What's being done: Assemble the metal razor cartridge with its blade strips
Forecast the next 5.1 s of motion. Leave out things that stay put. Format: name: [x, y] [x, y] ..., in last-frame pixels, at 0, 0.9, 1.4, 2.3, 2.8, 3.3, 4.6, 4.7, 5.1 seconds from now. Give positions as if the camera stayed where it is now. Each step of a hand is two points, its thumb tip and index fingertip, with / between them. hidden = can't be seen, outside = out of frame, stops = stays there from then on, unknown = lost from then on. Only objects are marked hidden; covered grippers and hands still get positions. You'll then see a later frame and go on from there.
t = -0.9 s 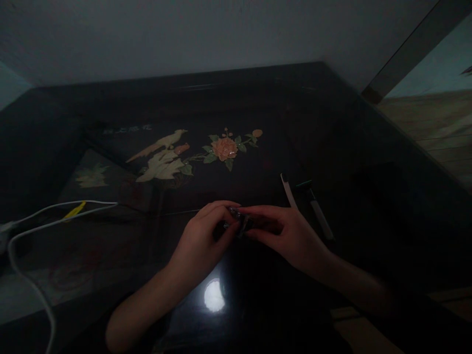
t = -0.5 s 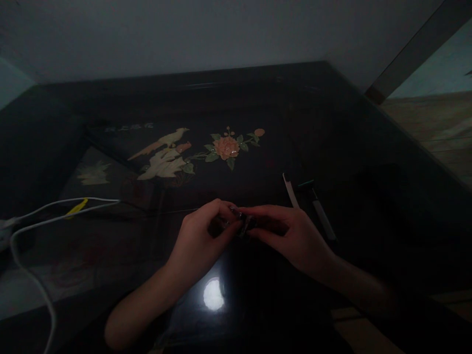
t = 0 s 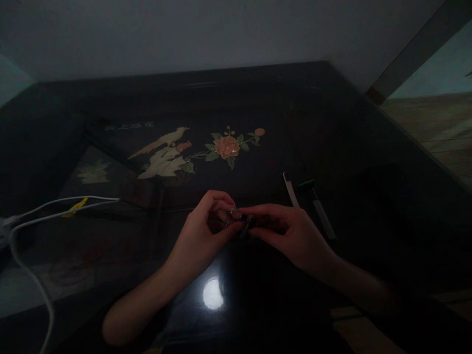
small metal razor cartridge: [244, 223] [243, 225] [246, 214] [249, 215] [250, 220] [350, 190] [345, 205] stops
left hand: [243, 223]/[233, 207] [242, 220]/[242, 215] [243, 216]/[241, 211] [240, 211]/[238, 210] [241, 212]/[238, 209] [244, 219]/[249, 221] [248, 229]/[256, 228] [248, 229]/[255, 228] [249, 223]/[254, 223]
right hand: [250, 233]/[235, 212] [248, 236]/[236, 217] [251, 226]/[248, 202] [250, 234]/[239, 198] [249, 230]/[240, 205] [340, 202]/[342, 179] [341, 218]/[333, 194] [340, 218]/[333, 193] [342, 216]/[338, 193]

